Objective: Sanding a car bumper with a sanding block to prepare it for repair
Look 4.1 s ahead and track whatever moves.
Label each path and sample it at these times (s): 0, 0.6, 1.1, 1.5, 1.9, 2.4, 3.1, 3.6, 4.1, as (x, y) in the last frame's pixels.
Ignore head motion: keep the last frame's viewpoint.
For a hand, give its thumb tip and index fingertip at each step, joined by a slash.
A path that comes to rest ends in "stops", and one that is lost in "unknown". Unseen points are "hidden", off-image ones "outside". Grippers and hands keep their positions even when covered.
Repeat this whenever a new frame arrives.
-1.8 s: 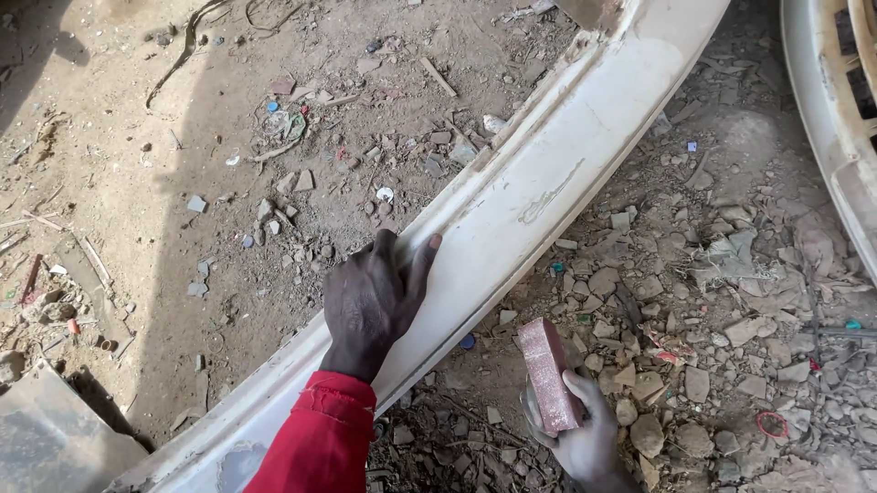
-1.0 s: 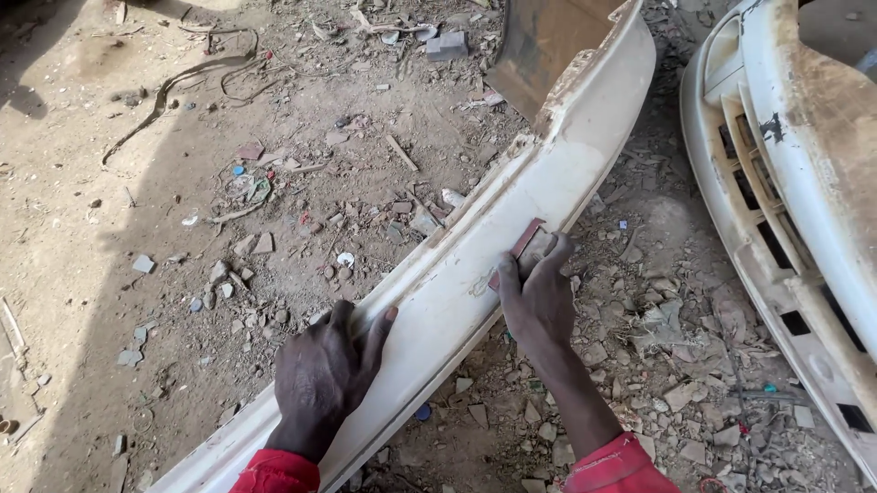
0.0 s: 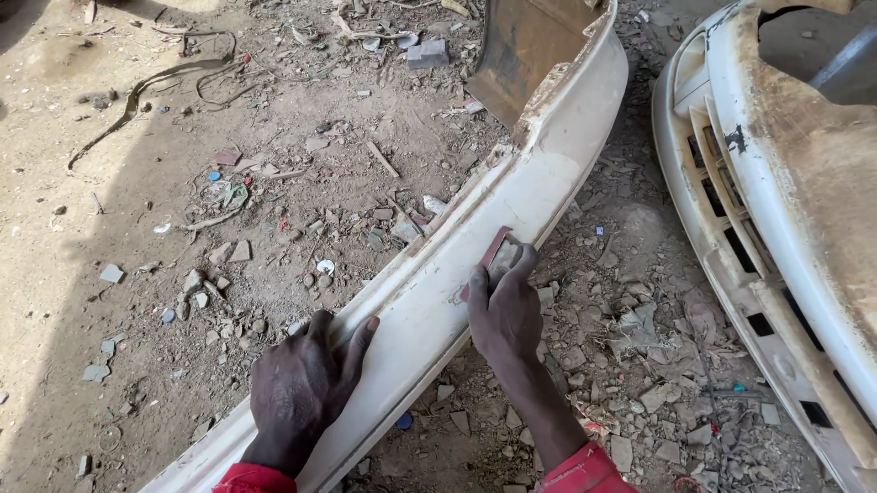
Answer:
sanding block with reddish sandpaper: (496, 260) (490, 266) (502, 249) (492, 257) (477, 289) (477, 286) (522, 243) (507, 266) (503, 252)
right hand: (479, 271)/(515, 254) (477, 276)/(507, 255) (486, 260)/(518, 242) (479, 270)/(506, 249) (469, 299)/(499, 273) (466, 295)/(500, 268) (505, 253)/(543, 240) (488, 278)/(525, 254) (489, 266)/(517, 243)

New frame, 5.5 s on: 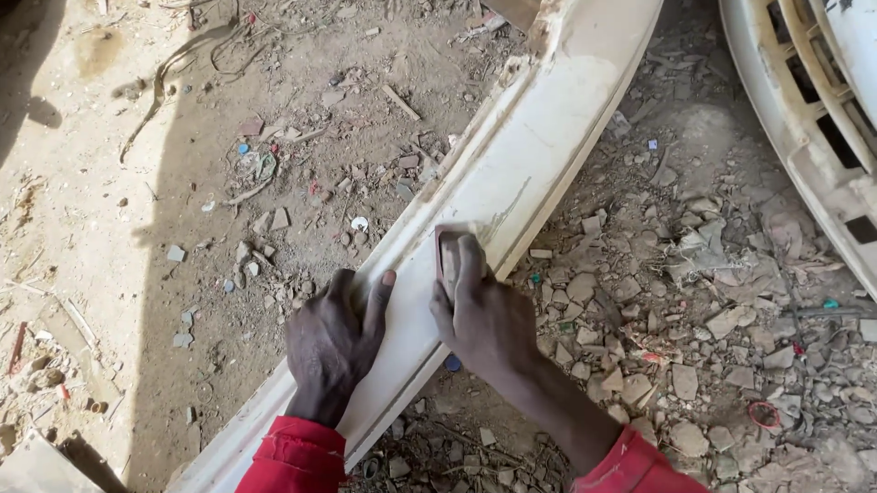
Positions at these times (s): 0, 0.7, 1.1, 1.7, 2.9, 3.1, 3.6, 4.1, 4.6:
sanding block with reddish sandpaper: (454, 260) (550, 134) (512, 210) (528, 294) (522, 277) (531, 285) (535, 295) (498, 268) (532, 215)
right hand: (447, 279)/(473, 235) (518, 165)/(559, 130) (491, 230)/(529, 200) (519, 310)/(525, 283) (498, 289)/(538, 254) (515, 293)/(546, 265) (529, 302)/(541, 277) (474, 282)/(523, 254) (513, 228)/(564, 206)

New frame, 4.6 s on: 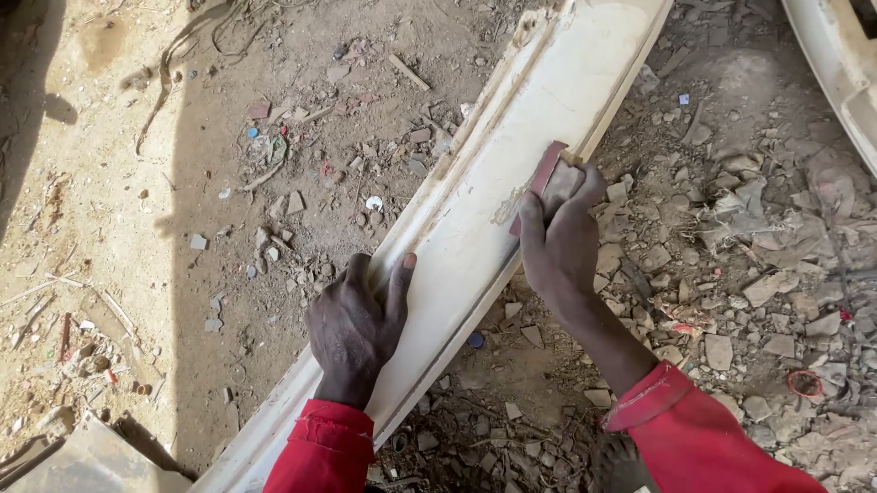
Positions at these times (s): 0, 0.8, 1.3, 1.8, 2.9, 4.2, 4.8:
sanding block with reddish sandpaper: (548, 186) (475, 300) (476, 299) (477, 305) (491, 274) stops
right hand: (527, 202)/(582, 175) (450, 319)/(494, 283) (445, 322)/(500, 282) (448, 323)/(497, 285) (475, 284)/(518, 249) (467, 297)/(515, 257) (470, 294)/(516, 258)

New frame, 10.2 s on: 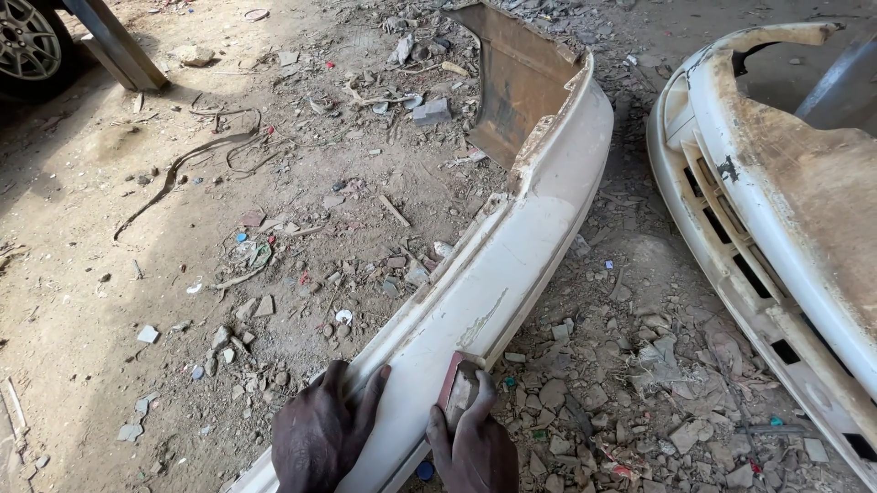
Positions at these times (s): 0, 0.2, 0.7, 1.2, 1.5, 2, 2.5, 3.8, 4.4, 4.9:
sanding block with reddish sandpaper: (460, 386) (461, 386) (456, 392) (459, 392) (466, 400) (480, 397) (479, 412) (452, 423) (452, 424) (466, 382)
right hand: (436, 409)/(481, 371) (435, 409)/(483, 371) (431, 413)/(476, 377) (432, 413)/(475, 378) (456, 411)/(482, 381) (467, 408)/(504, 383) (468, 422)/(487, 420) (428, 442)/(471, 399) (427, 442)/(471, 401) (444, 396)/(488, 365)

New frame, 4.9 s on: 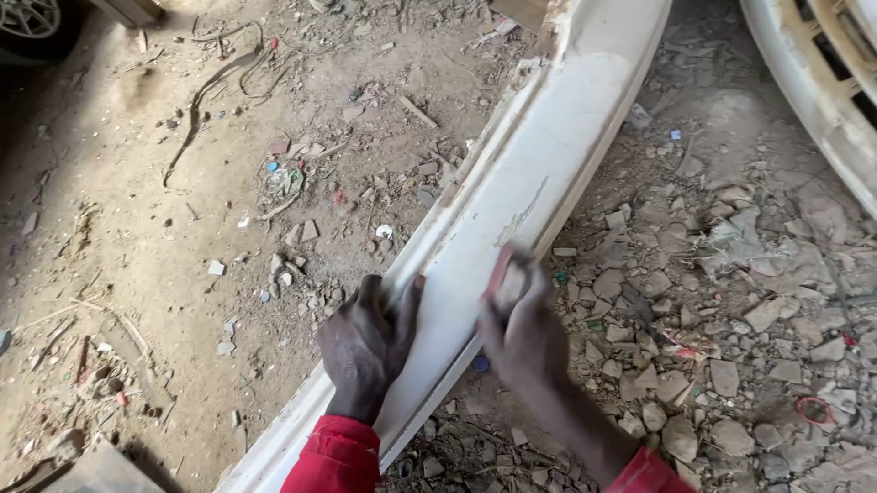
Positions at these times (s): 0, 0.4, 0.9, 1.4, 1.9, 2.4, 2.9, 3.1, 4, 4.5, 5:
sanding block with reddish sandpaper: (506, 281) (480, 314) (487, 309) (539, 240) (558, 211) (546, 185) (537, 189) (555, 167) (483, 276) (497, 259) (528, 210)
right hand: (483, 297)/(529, 261) (460, 329)/(503, 287) (462, 327)/(509, 292) (513, 253)/(563, 232) (532, 224)/(582, 206) (522, 202)/(561, 180) (522, 208)/(553, 180) (530, 192)/(566, 162) (474, 289)/(504, 246) (482, 278)/(516, 238) (504, 239)/(542, 206)

